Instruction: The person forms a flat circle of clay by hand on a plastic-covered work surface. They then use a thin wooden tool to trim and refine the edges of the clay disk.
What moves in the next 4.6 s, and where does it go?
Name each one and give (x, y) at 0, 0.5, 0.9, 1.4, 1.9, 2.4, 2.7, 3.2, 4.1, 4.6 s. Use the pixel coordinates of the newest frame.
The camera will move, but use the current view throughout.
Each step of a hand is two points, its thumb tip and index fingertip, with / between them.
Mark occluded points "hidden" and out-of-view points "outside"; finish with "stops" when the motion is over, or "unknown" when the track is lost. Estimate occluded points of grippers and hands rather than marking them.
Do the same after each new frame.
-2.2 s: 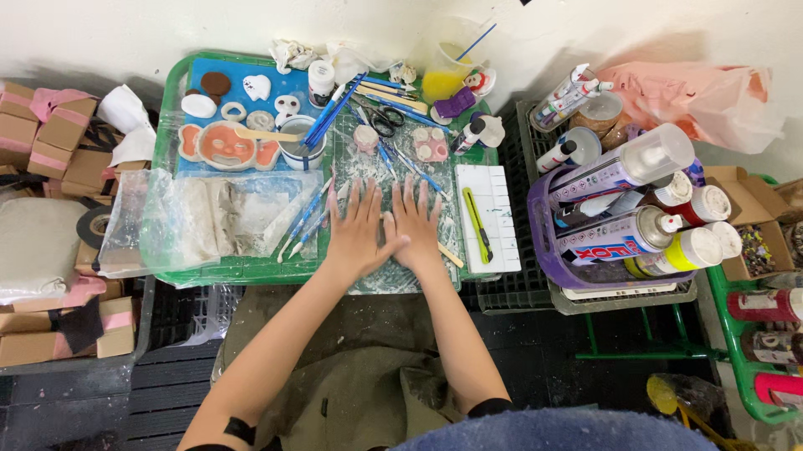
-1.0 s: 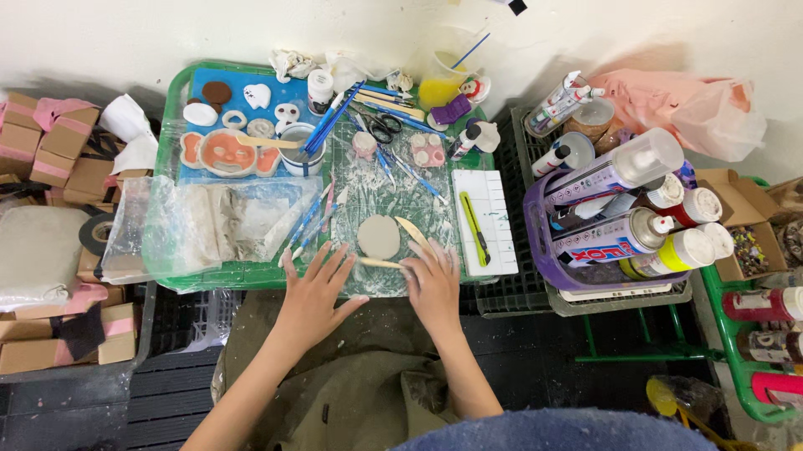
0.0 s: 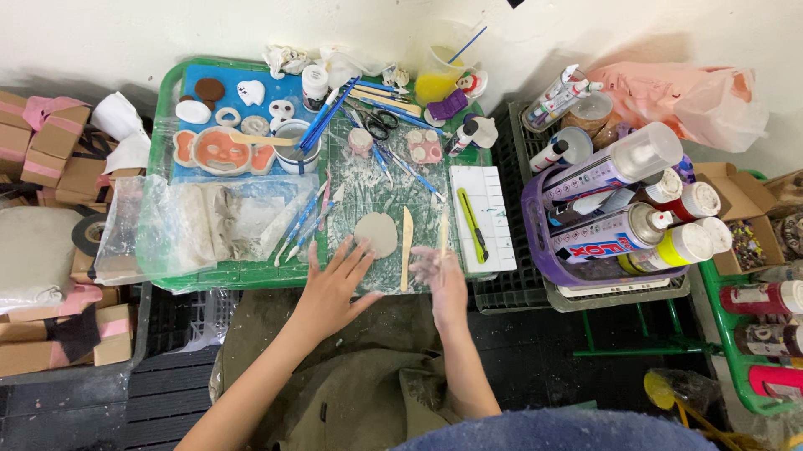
thin round wooden modeling stick: (443, 246) (428, 243) (432, 242) (428, 231) (399, 262) (390, 250) (382, 247) (381, 250) (381, 240) (377, 228)
left hand: (379, 294)/(369, 254) (390, 270)/(385, 261) (378, 272)/(376, 266) (340, 230)/(332, 229) (364, 276)/(367, 262) (357, 261)/(361, 247) (372, 283)/(362, 243) (382, 303)/(360, 249) (391, 292)/(360, 231) (398, 263)/(360, 209)
right hand: (447, 253)/(421, 259) (433, 252)/(422, 259) (437, 253)/(424, 257) (428, 253)/(429, 242) (408, 260)/(401, 258) (412, 258)/(418, 251) (388, 269)/(401, 234) (387, 276)/(401, 239) (390, 253)/(401, 219) (391, 227)/(401, 192)

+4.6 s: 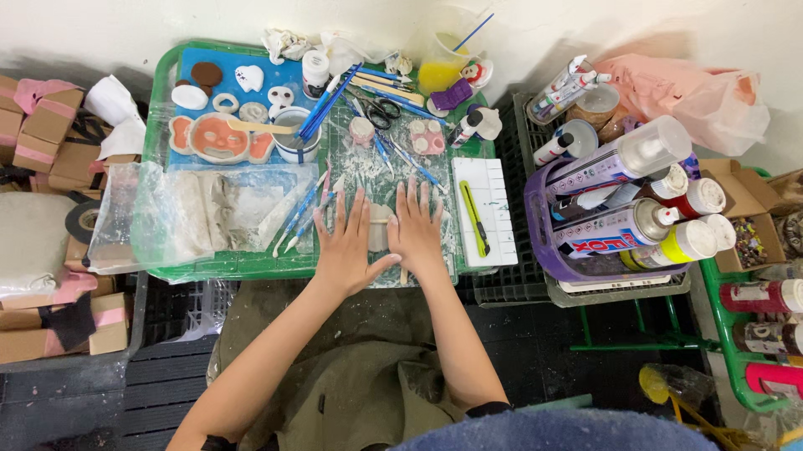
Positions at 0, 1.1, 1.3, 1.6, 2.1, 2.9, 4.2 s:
thin round wooden modeling stick: (379, 222) (379, 228) (378, 238) (376, 247) (376, 223) (389, 257) (304, 210)
flat wooden clay knife: (404, 243) (404, 243) (404, 243) (404, 243) (404, 243) (404, 243) (423, 233)
left hand: (400, 258)/(362, 202) (393, 272)/(361, 206) (389, 294)/(359, 225) (384, 313)/(356, 240) (393, 254)/(362, 197) (352, 294)/(332, 243) (295, 225)/(291, 213)
right hand: (393, 220)/(403, 186) (387, 238)/(397, 205) (386, 264)/(395, 227) (384, 287)/(392, 249) (386, 228)/(395, 194) (404, 271)/(406, 261) (426, 255)/(434, 233)

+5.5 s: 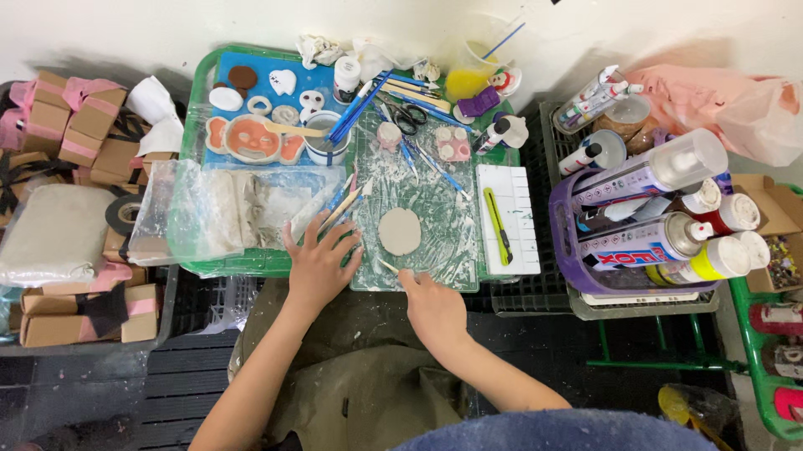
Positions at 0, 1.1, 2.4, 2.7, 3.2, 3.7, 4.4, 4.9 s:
flat wooden clay knife: (409, 278) (431, 268) (460, 242) (433, 217) (426, 210) (423, 199) (410, 193) (448, 210)
left hand: (356, 250)/(355, 238) (356, 252)/(354, 242) (361, 251)/(357, 240) (403, 268)/(366, 225) (404, 259)/(369, 210) (403, 259)/(366, 211) (402, 258)/(364, 207) (400, 257)/(371, 216)
right hand: (417, 290)/(410, 278) (445, 274)/(436, 269) (459, 243)/(466, 241) (436, 220)/(428, 213) (431, 219)/(423, 209) (419, 211)/(400, 202) (407, 207)/(392, 207) (444, 204)/(439, 195)

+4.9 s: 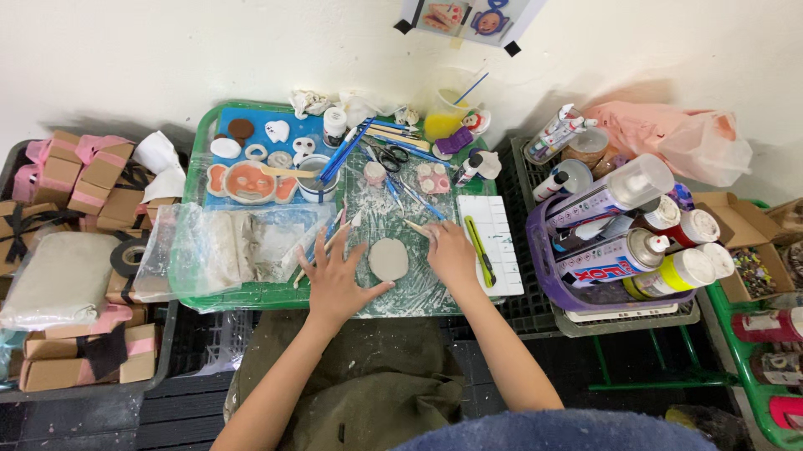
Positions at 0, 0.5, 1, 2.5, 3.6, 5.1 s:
flat wooden clay knife: (435, 239) (426, 246) (423, 257) (411, 307) (425, 233) (445, 267)
right hand: (432, 235)/(426, 227) (427, 248)/(416, 242) (423, 260)/(420, 252) (408, 291)/(412, 291) (427, 235)/(415, 229) (442, 268)/(437, 262)

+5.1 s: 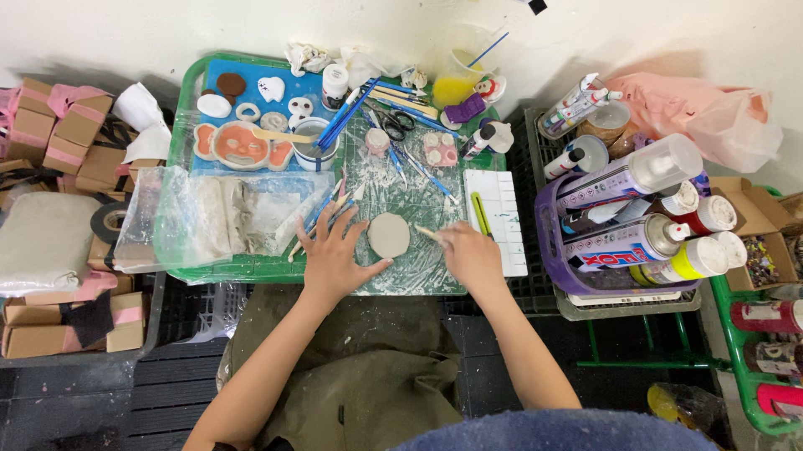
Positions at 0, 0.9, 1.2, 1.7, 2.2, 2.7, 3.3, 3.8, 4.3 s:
flat wooden clay knife: (447, 243) (425, 230) (429, 248) (427, 210) (409, 206) (405, 204) (386, 196) (377, 196) (371, 201)
left hand: (388, 265)/(363, 228) (388, 263)/(363, 226) (388, 263)/(363, 226) (388, 263)/(367, 226) (387, 264)/(366, 227) (390, 262)/(359, 219) (390, 264)/(361, 222) (389, 269)/(366, 237) (388, 276)/(365, 247)
right hand: (443, 243)/(438, 237) (414, 231)/(398, 215) (419, 252)/(408, 225) (425, 211)/(418, 205) (413, 209)/(401, 207) (409, 207)/(397, 209) (389, 203)/(382, 206) (381, 210)/(374, 214) (378, 222)/(372, 220)

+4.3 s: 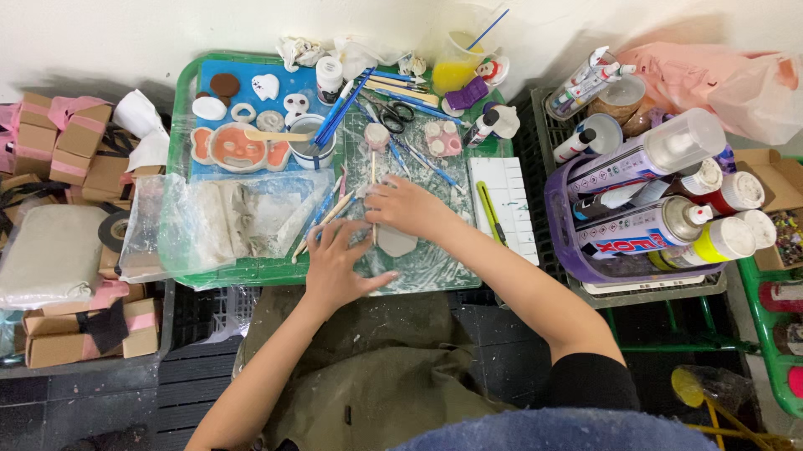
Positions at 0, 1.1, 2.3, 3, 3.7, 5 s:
flat wooden clay knife: (374, 198) (425, 252) (396, 271) (393, 258) (439, 230) (437, 259)
left hand: (393, 275)/(369, 246) (403, 289)/(389, 232) (386, 288)/(367, 232) (384, 288)/(367, 233) (394, 281)/(372, 231) (397, 292)/(377, 216)
right hand: (382, 219)/(376, 217) (413, 257)/(414, 228) (398, 283)/(400, 275) (388, 259)/(395, 249) (431, 229)/(432, 219) (428, 264)/(420, 259)

